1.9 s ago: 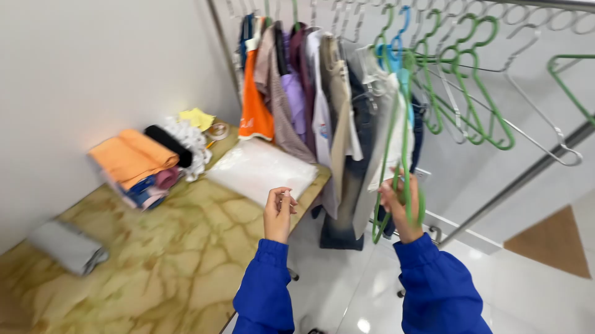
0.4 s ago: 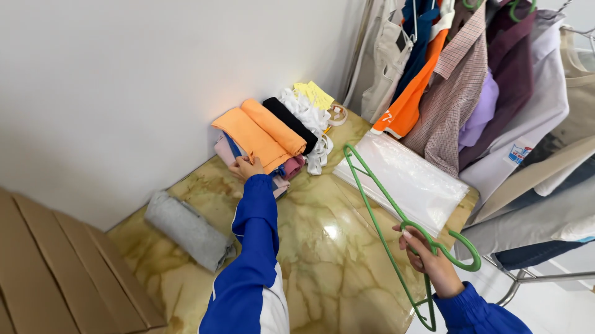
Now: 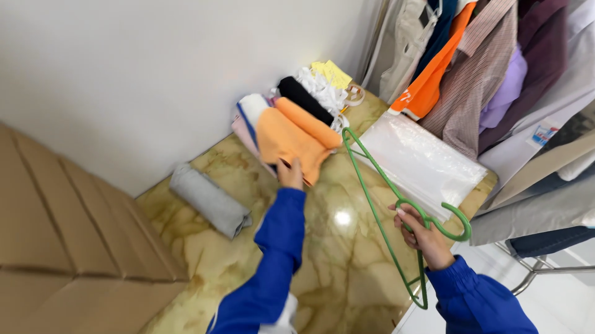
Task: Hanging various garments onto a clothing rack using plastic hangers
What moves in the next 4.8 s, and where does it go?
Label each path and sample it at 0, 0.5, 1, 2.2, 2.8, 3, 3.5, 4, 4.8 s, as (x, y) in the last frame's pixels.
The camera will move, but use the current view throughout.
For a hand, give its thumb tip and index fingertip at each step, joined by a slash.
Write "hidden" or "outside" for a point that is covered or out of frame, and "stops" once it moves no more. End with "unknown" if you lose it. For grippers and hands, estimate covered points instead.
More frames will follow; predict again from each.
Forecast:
orange printed T-shirt: (294, 141) (324, 223) (313, 230) (549, 320) outside outside outside outside outside
green plastic hanger: (398, 213) (414, 226) (447, 248) (582, 286) outside outside outside outside outside
left hand: (297, 157)/(282, 153) (275, 278)/(259, 272) (332, 244)/(326, 235) (498, 281)/(474, 259) outside/(579, 305) (580, 329)/(560, 291) (548, 287)/(528, 291) outside/(588, 294) (576, 285)/(568, 286)
right hand: (400, 211)/(390, 208) (413, 217)/(407, 214) (448, 238)/(438, 234) (567, 317)/(560, 281) outside outside outside (592, 321)/outside outside

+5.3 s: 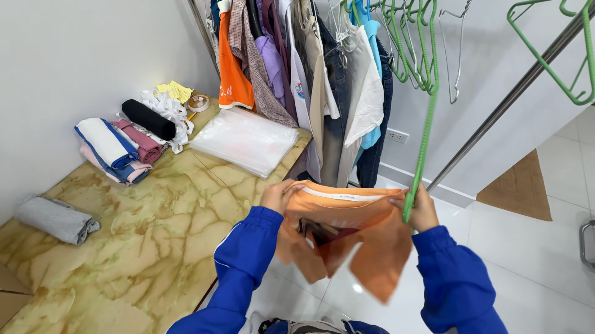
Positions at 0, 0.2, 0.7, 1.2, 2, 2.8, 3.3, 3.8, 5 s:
orange printed T-shirt: (346, 230) (345, 229) (305, 242) (319, 231) (335, 237) (342, 229) (326, 231) (330, 232) (329, 235)
green plastic hanger: (420, 158) (412, 171) (434, 161) (340, 204) (358, 199) (363, 176) (343, 176) (340, 185) (333, 182)
left hand: (302, 186)/(301, 187) (317, 180)/(317, 181) (339, 196)/(339, 202) (291, 169)/(296, 177) (291, 230)/(286, 226) (298, 178)/(296, 177) (274, 169)/(273, 168) (262, 181)/(260, 179) (258, 186)/(255, 185)
right hand: (387, 203)/(408, 196) (407, 180)/(410, 182) (428, 176)/(407, 194) (345, 204)/(346, 197) (385, 175)/(394, 185) (395, 165)/(403, 177) (369, 194)/(361, 186) (378, 192)/(376, 191) (370, 183)/(371, 183)

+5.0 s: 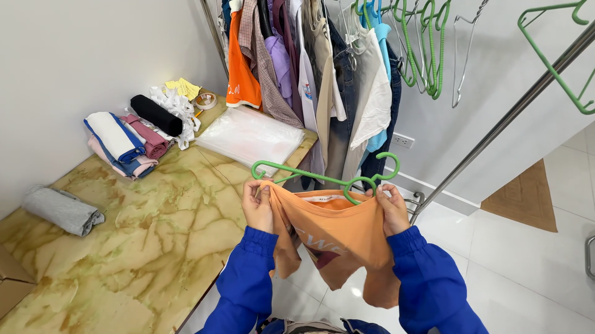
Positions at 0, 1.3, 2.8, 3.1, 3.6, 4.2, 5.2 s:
orange printed T-shirt: (335, 237) (352, 231) (351, 232) (344, 231) (321, 224) (346, 222) (395, 203)
green plastic hanger: (339, 184) (371, 187) (362, 185) (354, 187) (327, 179) (360, 172) (371, 110)
left hand: (265, 185)/(262, 184) (318, 202)/(319, 198) (323, 207)/(308, 200) (333, 204)/(318, 195) (299, 188)/(283, 188) (295, 198)/(289, 185) (341, 120)/(346, 114)
right hand: (377, 186)/(378, 186) (386, 166)/(385, 176) (372, 166)/(366, 181) (363, 172)/(357, 185) (419, 208)/(415, 199) (396, 197)/(399, 201) (407, 144)/(399, 143)

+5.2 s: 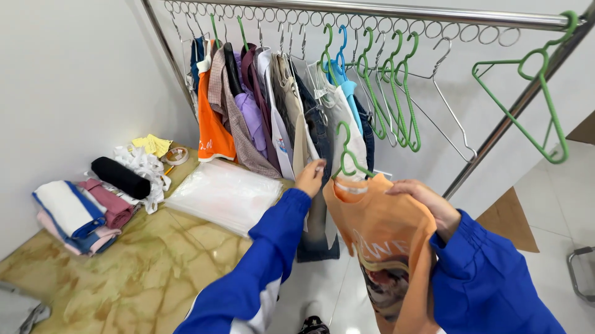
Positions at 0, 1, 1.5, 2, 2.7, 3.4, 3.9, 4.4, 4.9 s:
orange printed T-shirt: (386, 250) (333, 154) (327, 144) (332, 140) (324, 131) (331, 140) stops
green plastic hanger: (351, 165) (327, 73) (326, 65) (329, 72) (322, 62) (322, 62) (322, 62) (322, 62) hidden
left hand: (321, 169)/(326, 162) (327, 126)/(320, 120) (328, 121)/(323, 113) (303, 126)/(296, 121) (315, 117)/(311, 110) (334, 133)/(330, 128) (297, 154)/(298, 156) (173, 225)/(183, 223) (8, 302)/(28, 294)
right hand: (390, 193)/(382, 192) (329, 119)/(332, 112) (326, 100)/(331, 94) (333, 106)/(336, 104) (325, 124)/(328, 115) (334, 143)/(335, 122) (357, 151)/(358, 144) (310, 173)/(308, 171) (151, 222)/(151, 222)

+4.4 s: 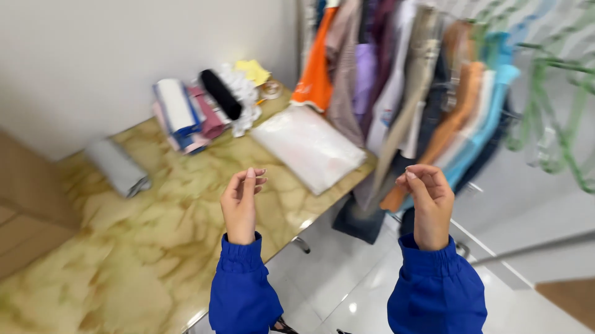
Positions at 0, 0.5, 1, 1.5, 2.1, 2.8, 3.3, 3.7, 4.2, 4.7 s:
blue and white striped shirt: (177, 106) (177, 106) (193, 114) (184, 113) (216, 186) (373, 266) (373, 270) (346, 265) (364, 280) (391, 268)
left hand: (251, 172)/(260, 173) (111, 182)/(125, 181) (76, 157)/(91, 157) (107, 165)/(119, 167) (235, 184)/(253, 178) (351, 242)/(357, 245) (335, 244)/(325, 235) (318, 227)/(337, 226) (344, 224)/(363, 226) (374, 247)/(340, 228)
right hand: (411, 174)/(410, 170) (227, 154)/(227, 153) (209, 133)/(224, 147) (197, 116)/(210, 123) (272, 231)/(273, 219) (398, 255)/(396, 247) (427, 247)/(414, 243) (377, 264)/(390, 254) (369, 254)/(378, 245) (434, 245)/(429, 247)

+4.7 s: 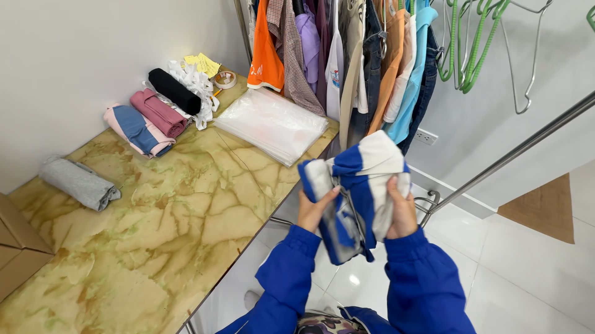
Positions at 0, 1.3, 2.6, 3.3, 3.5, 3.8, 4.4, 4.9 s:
blue and white striped shirt: (355, 195) (346, 207) (354, 202) (363, 204) (372, 200) (376, 200) (381, 172) (384, 115)
left hand: (341, 187)/(312, 185) (344, 175)/(300, 172) (336, 179)/(343, 181) (385, 196)/(363, 187) (376, 184)/(373, 186) (318, 148)/(317, 146) (355, 102)/(353, 100) (372, 67)/(373, 65)
right hand: (390, 171)/(388, 176) (354, 193)/(366, 186) (365, 204)/(365, 197) (374, 196)/(375, 187) (390, 186)/(389, 178) (463, 170)/(463, 162) (449, 113)/(455, 106) (442, 80)/(450, 70)

